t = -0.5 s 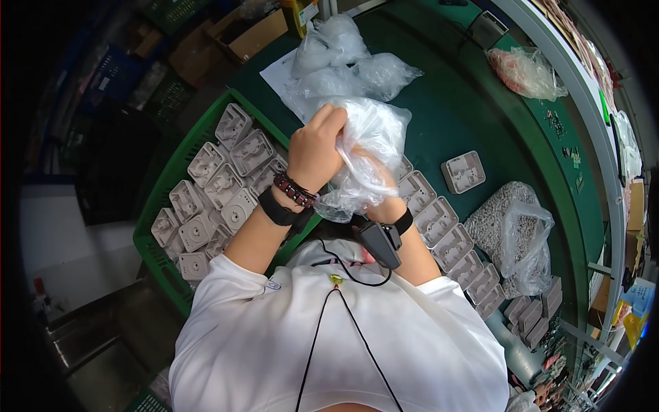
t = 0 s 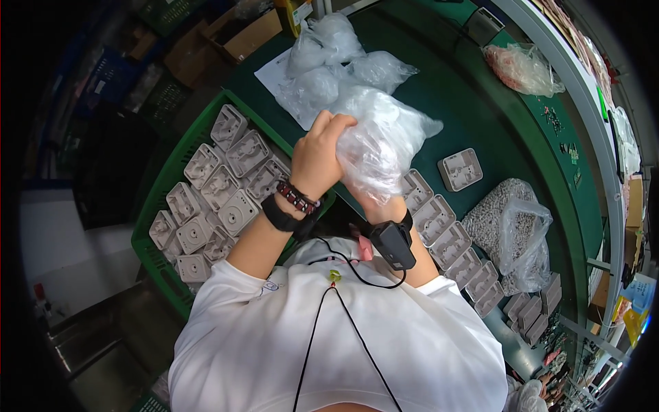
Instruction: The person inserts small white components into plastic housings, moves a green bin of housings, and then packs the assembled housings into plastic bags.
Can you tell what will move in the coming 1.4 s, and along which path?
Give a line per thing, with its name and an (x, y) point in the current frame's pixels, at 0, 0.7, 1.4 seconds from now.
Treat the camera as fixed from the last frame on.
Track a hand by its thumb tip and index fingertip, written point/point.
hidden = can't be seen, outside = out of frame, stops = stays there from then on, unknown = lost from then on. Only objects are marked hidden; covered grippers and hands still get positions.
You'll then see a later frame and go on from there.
clear plastic bag of white parts: (379, 139) (386, 149) (330, 157)
left hand: (349, 146)/(350, 124) (345, 163)/(349, 145) (354, 175)/(357, 166)
right hand: (379, 134)/(363, 126) (373, 170)/(360, 156) (350, 190)/(352, 174)

